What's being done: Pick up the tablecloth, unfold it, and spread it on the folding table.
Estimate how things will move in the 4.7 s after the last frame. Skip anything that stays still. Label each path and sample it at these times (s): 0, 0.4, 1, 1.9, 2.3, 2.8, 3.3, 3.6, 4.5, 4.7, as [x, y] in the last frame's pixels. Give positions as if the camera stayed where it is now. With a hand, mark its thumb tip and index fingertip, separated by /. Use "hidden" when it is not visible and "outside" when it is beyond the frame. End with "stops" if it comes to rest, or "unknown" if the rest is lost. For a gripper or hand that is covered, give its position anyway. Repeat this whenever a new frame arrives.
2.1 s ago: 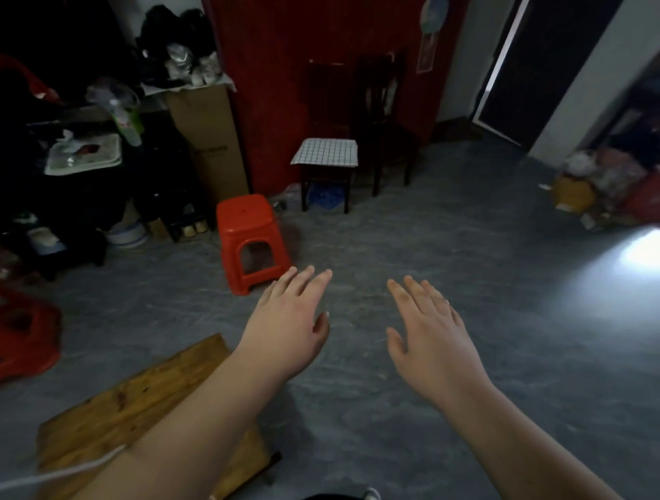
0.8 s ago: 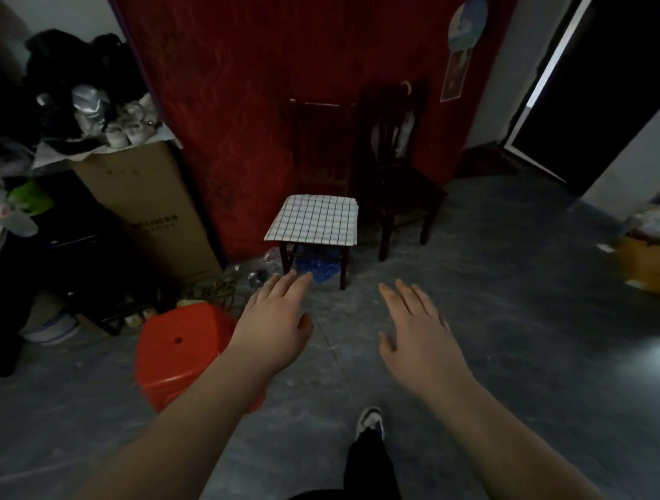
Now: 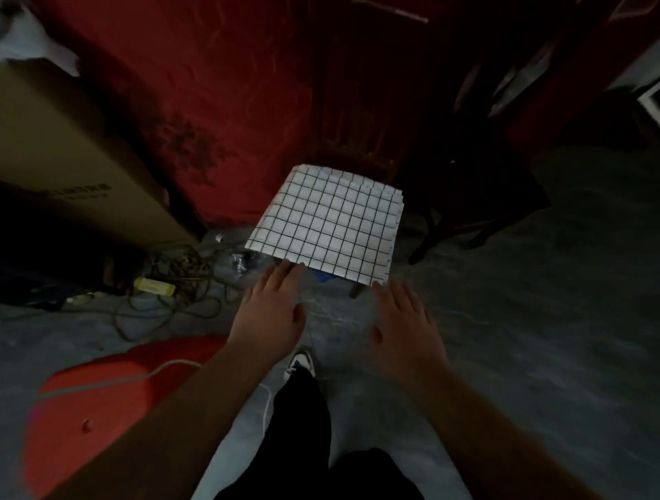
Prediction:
white tablecloth with black grid pattern: [330, 222] [330, 222] [332, 216] [269, 236] outside hidden hidden hidden hidden hidden
left hand: [298, 304]/[296, 258] [314, 271]/[327, 240] [314, 264]/[327, 244] [182, 273]/[185, 235] unknown
right hand: [374, 323]/[380, 276] [348, 274]/[352, 240] [365, 260]/[352, 250] [304, 232]/[275, 217] outside unknown

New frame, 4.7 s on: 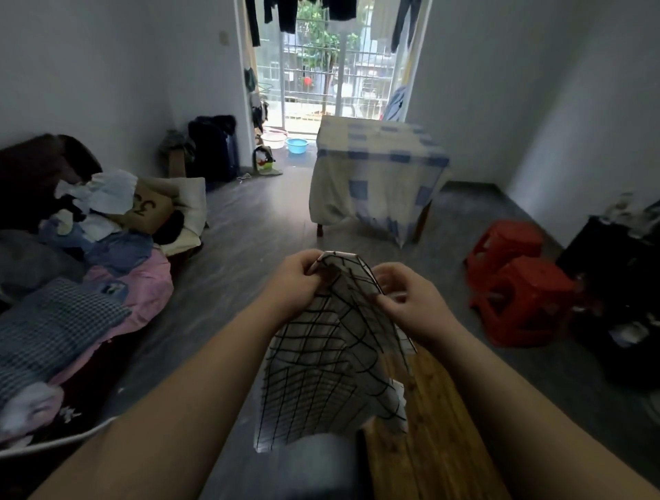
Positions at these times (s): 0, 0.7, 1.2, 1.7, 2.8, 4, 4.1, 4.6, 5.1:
white tablecloth with black grid pattern: [332, 356] [359, 264] [366, 246] [367, 268] [398, 288] [388, 268] [399, 263] [500, 229] [648, 251]
left hand: [332, 269]/[336, 267] [363, 214]/[353, 196] [409, 203]/[413, 204] [433, 233]/[436, 229] [445, 251]/[458, 251] [402, 197]/[404, 201] [412, 183]/[419, 187] [528, 96]/[542, 95] outside
right hand: [369, 294]/[370, 277] [399, 210]/[401, 218] [413, 208]/[409, 214] [424, 240]/[428, 238] [484, 274]/[481, 276] [518, 285]/[515, 278] [542, 272]/[541, 267] outside outside

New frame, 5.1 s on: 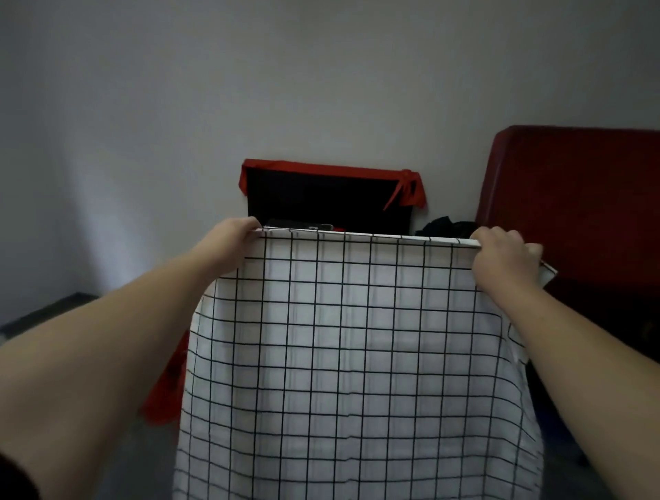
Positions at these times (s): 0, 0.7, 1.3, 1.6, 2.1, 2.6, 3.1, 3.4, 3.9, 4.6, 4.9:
white tablecloth with black grid pattern: [356, 371] [348, 335] [335, 381] [355, 452] outside outside outside outside outside outside outside
left hand: [255, 231]/[258, 231] [264, 224]/[268, 224] [240, 352]/[250, 348] [208, 442]/[226, 435] outside outside outside outside outside outside outside
right hand: [492, 249]/[476, 241] [479, 251]/[464, 242] [464, 400]/[449, 389] outside outside outside outside outside outside outside outside

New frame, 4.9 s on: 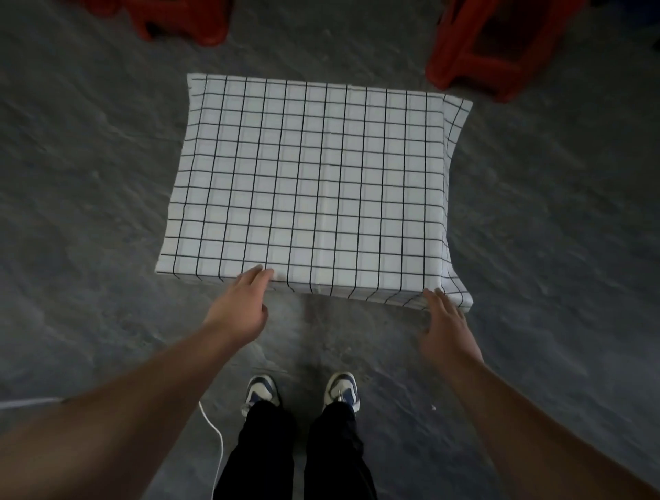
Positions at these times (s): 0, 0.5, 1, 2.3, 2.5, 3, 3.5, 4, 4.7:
white tablecloth with black grid pattern: [315, 186] [311, 180] [310, 178] [316, 183] [317, 183] [319, 183] [313, 180] [316, 175] [335, 167]
left hand: [259, 303]/[269, 266] [276, 286]/[275, 233] [270, 274]/[276, 236] [280, 274]/[286, 239] [279, 274]/[286, 238] [283, 279]/[284, 239] [271, 281]/[277, 236] [351, 234]/[364, 200] [425, 236]/[432, 209]
right hand: [431, 334]/[427, 288] [376, 290]/[369, 241] [363, 286]/[366, 245] [387, 292]/[379, 250] [396, 291]/[380, 249] [396, 296]/[381, 247] [372, 281]/[365, 239] [423, 247]/[441, 223] [438, 246]/[430, 252]

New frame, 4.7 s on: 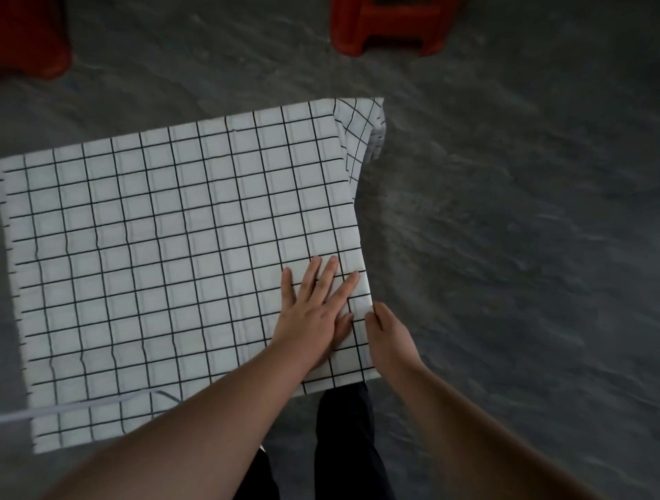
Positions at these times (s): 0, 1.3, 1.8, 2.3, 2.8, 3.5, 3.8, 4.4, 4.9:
white tablecloth with black grid pattern: [196, 263] [193, 239] [182, 240] [195, 230] [201, 240] [171, 242] [160, 238] [146, 239] [145, 249]
left hand: [349, 309]/[351, 270] [321, 162]/[312, 128] [323, 163]/[312, 127] [213, 113]/[215, 107] [195, 119]/[199, 112] [71, 157]/[73, 135] [72, 159]/[67, 131] [36, 171]/[18, 139] [34, 187]/[17, 153]
right hand: [371, 313]/[363, 321] [336, 152]/[338, 142] [334, 144]/[330, 143] [279, 109]/[275, 99] [270, 116]/[269, 100] [150, 145]/[152, 116] [145, 144]/[154, 115] [128, 157]/[134, 119] [94, 187]/[101, 147]

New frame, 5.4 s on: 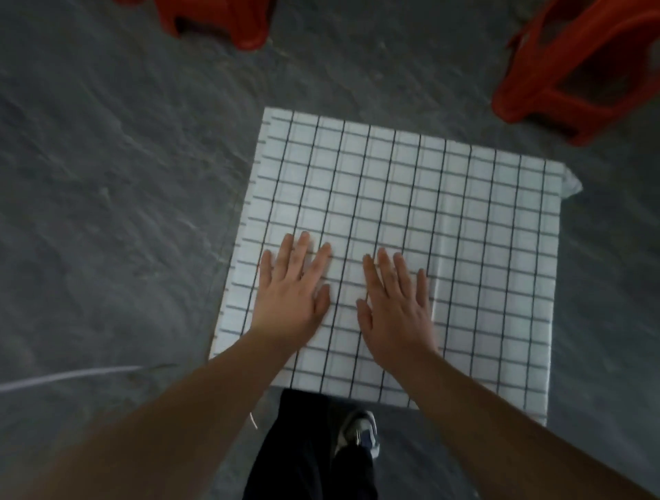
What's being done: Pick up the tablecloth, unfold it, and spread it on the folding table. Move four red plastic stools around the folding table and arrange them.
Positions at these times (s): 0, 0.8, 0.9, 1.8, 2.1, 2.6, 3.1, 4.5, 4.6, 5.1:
white tablecloth with black grid pattern: [397, 263] [397, 252] [398, 253] [381, 240] [381, 239] [376, 245] [376, 247] [393, 270] stops
left hand: [327, 282]/[324, 244] [333, 393]/[324, 338] [328, 399]/[332, 348] [413, 403]/[434, 368] [411, 408]/[435, 367] [470, 411]/[509, 384] [464, 418]/[504, 379] unknown
right hand: [362, 298]/[372, 256] [350, 409]/[355, 358] [357, 422]/[363, 368] [524, 436]/[531, 387] [522, 436]/[531, 387] [551, 434]/[563, 395] [542, 442]/[556, 396] unknown

